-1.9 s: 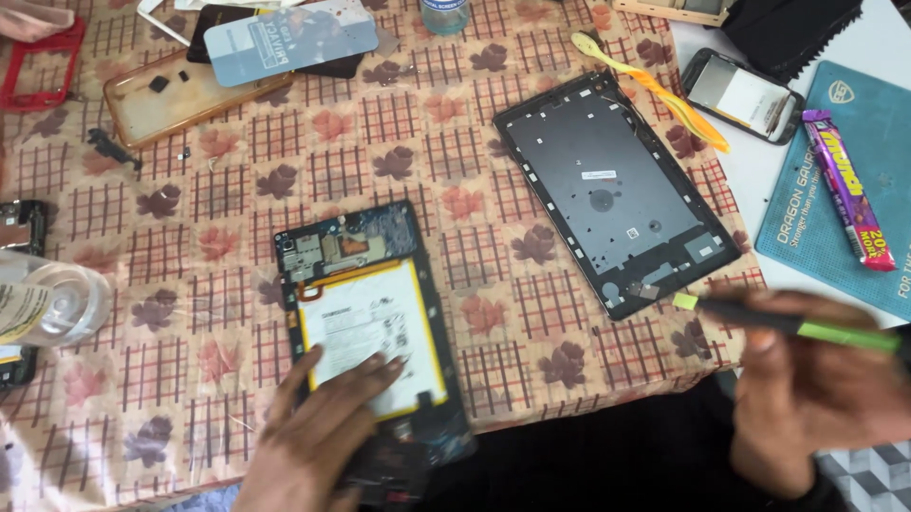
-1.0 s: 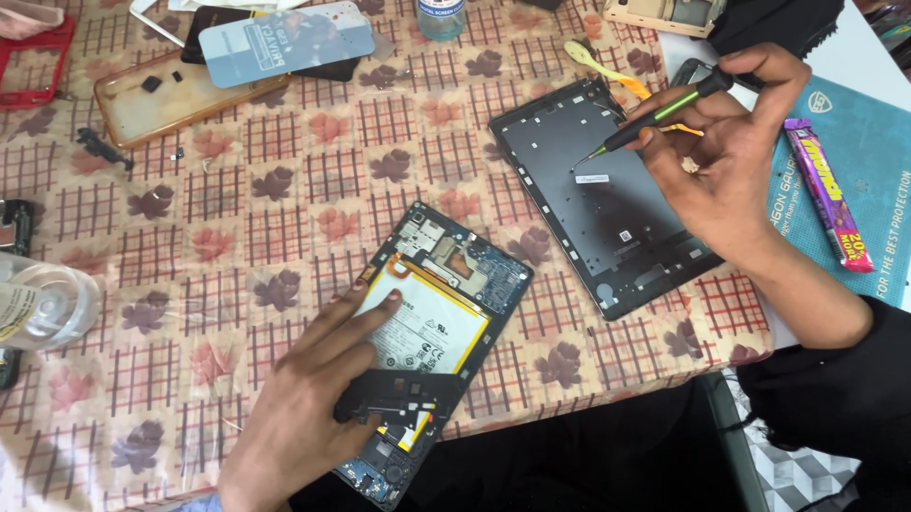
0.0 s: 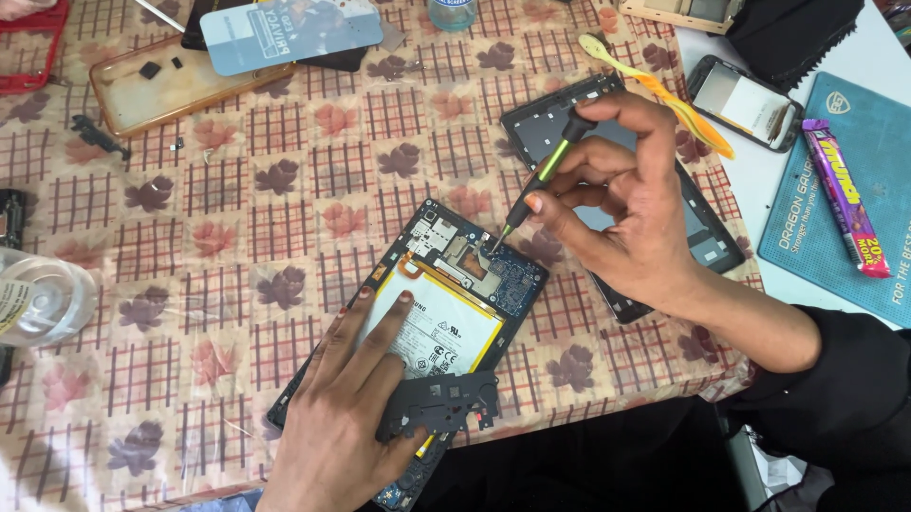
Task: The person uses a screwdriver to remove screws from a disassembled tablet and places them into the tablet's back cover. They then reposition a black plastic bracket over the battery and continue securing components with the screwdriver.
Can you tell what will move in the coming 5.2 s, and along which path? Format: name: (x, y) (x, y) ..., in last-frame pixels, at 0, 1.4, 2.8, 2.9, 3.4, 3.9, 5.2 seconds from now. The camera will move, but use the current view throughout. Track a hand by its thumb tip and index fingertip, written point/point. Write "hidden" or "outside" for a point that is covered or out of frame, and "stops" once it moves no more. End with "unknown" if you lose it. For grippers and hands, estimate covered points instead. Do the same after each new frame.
opened tablet with exposed battery: (410, 348) (409, 349) (408, 350) (406, 351) (409, 348) (410, 350) (423, 288)
green and black screwdriver: (544, 174) (537, 189) (475, 207) (497, 214) (493, 220) (509, 196) (544, 158)
black plastic bracket: (438, 404) (442, 406) (436, 401) (436, 402) (442, 409) (351, 433) (455, 399)
left hand: (417, 429)/(396, 386) (420, 432)/(397, 390) (418, 429)/(392, 385) (417, 429)/(392, 386) (421, 435)/(411, 367) (335, 470)/(355, 442) (434, 428)/(430, 389)
right hand: (538, 198)/(589, 116) (533, 210)/(581, 132) (481, 233)/(492, 161) (485, 232)/(504, 155) (476, 248)/(495, 178) (500, 223)/(538, 142) (528, 187)/(602, 73)

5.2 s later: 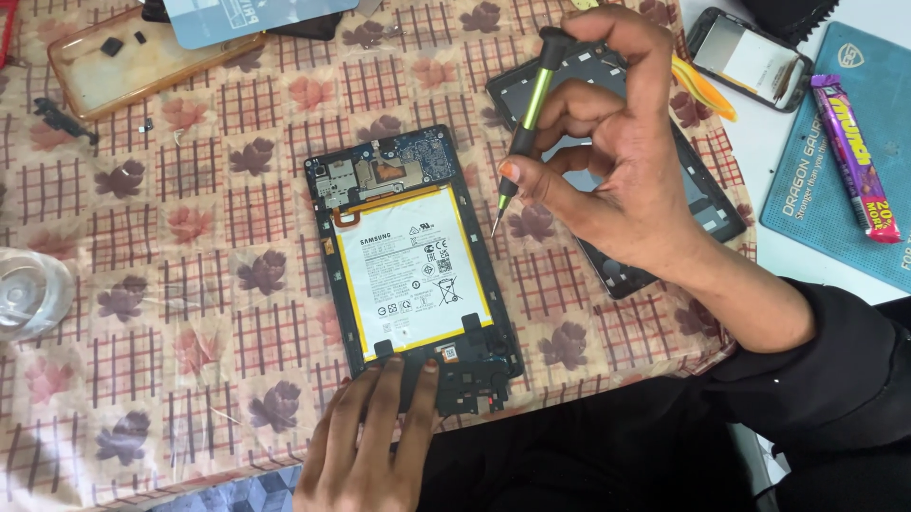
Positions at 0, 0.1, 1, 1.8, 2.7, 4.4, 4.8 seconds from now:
green and black screwdriver: (527, 128) (527, 127) (517, 138) (517, 142) (523, 150) hidden (625, 60)
black plastic bracket: (448, 381) (448, 381) (444, 370) (447, 363) (451, 365) (445, 360) (448, 356)
left hand: (427, 411)/(423, 372) (415, 412)/(416, 373) (458, 403)/(445, 360) (449, 398)/(450, 372) (447, 410)/(455, 373) (397, 400)/(420, 358) (403, 392)/(423, 361)
right hand: (513, 161)/(582, 33) (513, 160)/(581, 34) (508, 170)/(566, 49) stops

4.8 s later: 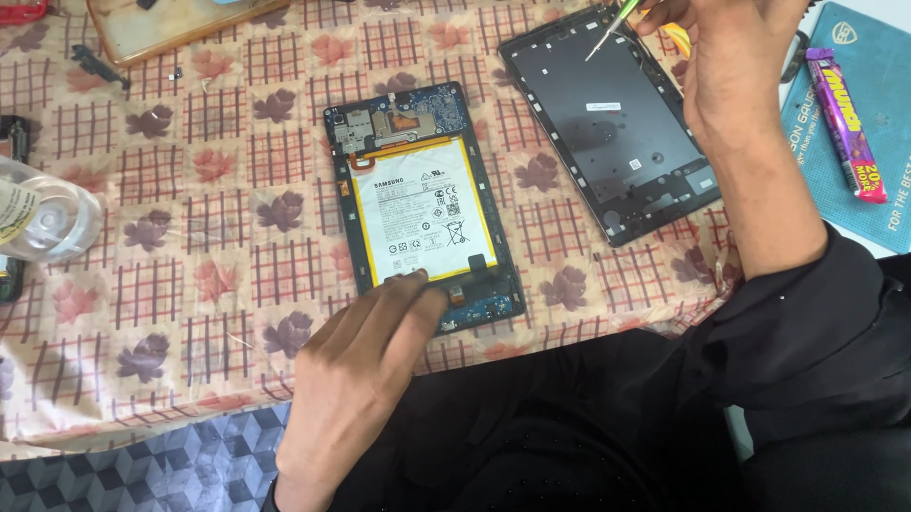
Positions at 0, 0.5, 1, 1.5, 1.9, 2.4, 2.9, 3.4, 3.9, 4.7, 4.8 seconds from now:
green and black screwdriver: (628, 9) (617, 19) (611, 21) (610, 23) (609, 25) (607, 25) (878, 14) (680, 31) (671, 38) (710, 20) (703, 26)
black plastic bracket: (450, 289) (381, 212) (377, 216) (433, 288) (432, 320) (419, 293) (407, 273) (382, 253) (320, 242) (388, 225) (390, 226)
dark tablet back cover: (616, 121) (616, 121) (616, 121) (616, 121) (616, 121) (616, 121) (616, 121) (612, 118) (612, 119) (621, 100) (616, 107)
left hand: (406, 323)/(426, 291) (426, 329)/(382, 243) (413, 327)/(384, 250) (408, 316)/(396, 310) (393, 311)/(379, 306) (391, 307)/(374, 313) (403, 313)/(391, 290) (391, 305)/(374, 277) (311, 253)/(330, 239) (350, 273)/(357, 250) (350, 273)/(358, 251)
right hand: outside outside outside outside outside outside outside (655, 89)/(685, 77) (670, 76)/(694, 72) (691, 47)/(693, 56) (680, 48)/(686, 65)

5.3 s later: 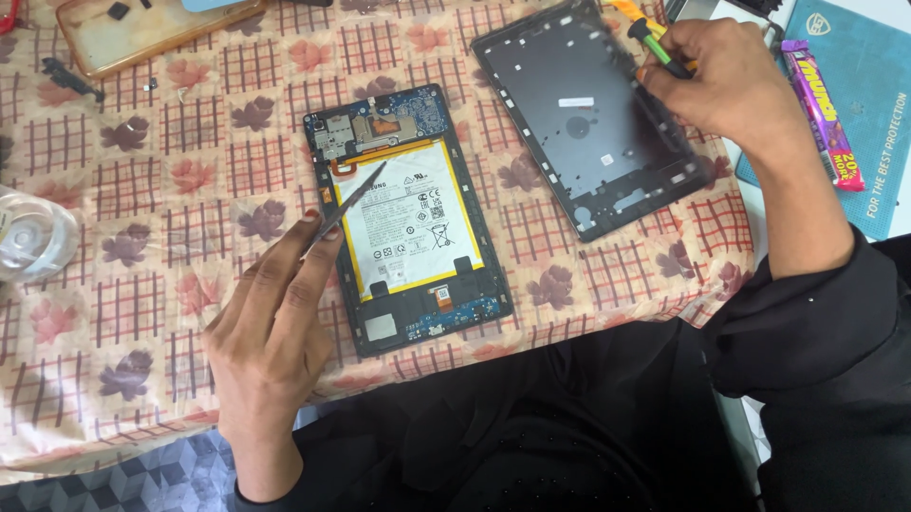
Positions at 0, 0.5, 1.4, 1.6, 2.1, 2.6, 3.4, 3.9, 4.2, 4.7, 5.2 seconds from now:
green and black screwdriver: (649, 40) (649, 42) (609, 125) (570, 213) (632, 144) (627, 119) (556, 303) (562, 293) (552, 295) (546, 298) (537, 298)
black plastic bracket: (347, 206) (376, 218) (452, 220) (475, 227) (528, 126) (503, 104) (440, 314) stops
left hand: (291, 290)/(325, 230) (373, 278)/(357, 239) (442, 308)/(438, 255) (422, 309)/(457, 263) (386, 306)/(411, 279) (457, 371)/(434, 333) (439, 366)/(420, 358) (399, 353)/(369, 303) (388, 358)/(362, 311) (382, 361)/(367, 331) (379, 361)/(369, 321)
right hand: (647, 71)/(662, 66) (651, 75)/(670, 59) (584, 120)/(571, 102) (522, 217)/(498, 166) (554, 134)/(544, 129) (548, 117)/(548, 110) (539, 294)/(473, 314) (532, 286)/(493, 305) (515, 304)/(490, 305) (516, 317)/(492, 303) (511, 319)/(485, 303)

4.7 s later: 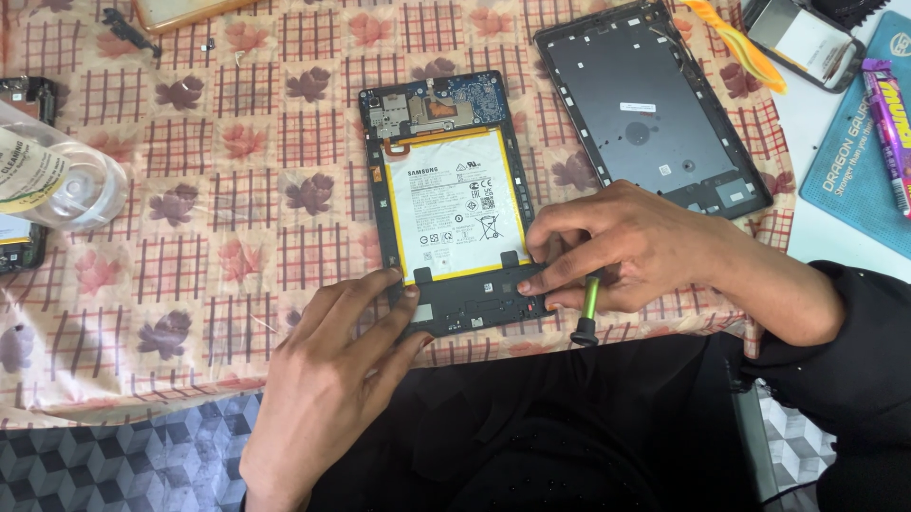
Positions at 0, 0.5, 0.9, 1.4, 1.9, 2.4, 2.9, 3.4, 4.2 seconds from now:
green and black screwdriver: (591, 296) (581, 295) (557, 289) (568, 296) (563, 310) (595, 201) (595, 164) (591, 173) (583, 181)
black plastic bracket: (478, 300) (477, 300) (477, 300) (477, 300) (476, 289) (487, 165) (487, 153) (485, 167) (477, 179)
left hand: (418, 343)/(405, 311) (414, 343)/(408, 302) (412, 334)/(409, 302) (423, 340)/(415, 297) (395, 322)/(424, 287) (457, 330)/(462, 305) (454, 338)/(463, 311) (469, 332)/(471, 308) (524, 338)/(521, 292)
right hand: (555, 312)/(534, 296) (550, 314)/(527, 295) (557, 294)/(528, 273) (562, 296)/(537, 278) (539, 296)/(532, 264) (562, 190)/(562, 179) (563, 172)/(561, 154) (560, 181)/(559, 165) (560, 189)/(554, 171)

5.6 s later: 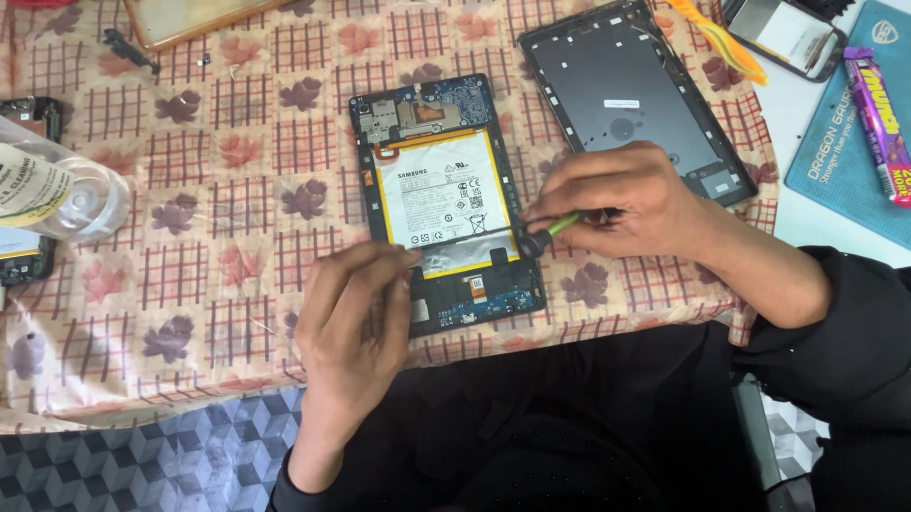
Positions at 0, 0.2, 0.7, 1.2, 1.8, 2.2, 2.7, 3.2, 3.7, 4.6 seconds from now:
green and black screwdriver: (564, 223) (576, 259) (574, 239) (568, 239) (571, 240) (569, 242) (568, 241) (571, 245) (567, 254) (564, 367)
black plastic bracket: (461, 243) (462, 260) (464, 254) (460, 259) (463, 259) (462, 259) (459, 258) (464, 258) (462, 261) (461, 306)
left hand: (398, 280)/(404, 258) (404, 278)/(408, 247) (447, 328)/(470, 295) (450, 326)/(468, 303) (454, 326)/(470, 302) (495, 365)/(465, 325) (503, 348)/(474, 326) (496, 361)/(469, 305) (512, 350)/(473, 316) (524, 359)/(508, 313)
right hand: (548, 230)/(542, 219) (548, 266)/(553, 247) (544, 253)/(547, 231) (542, 250)/(542, 232) (544, 250)/(544, 232) (541, 252)/(543, 233) (539, 249)/(539, 231) (539, 253)/(539, 234) (538, 257)/(538, 237) (552, 328)/(538, 306)

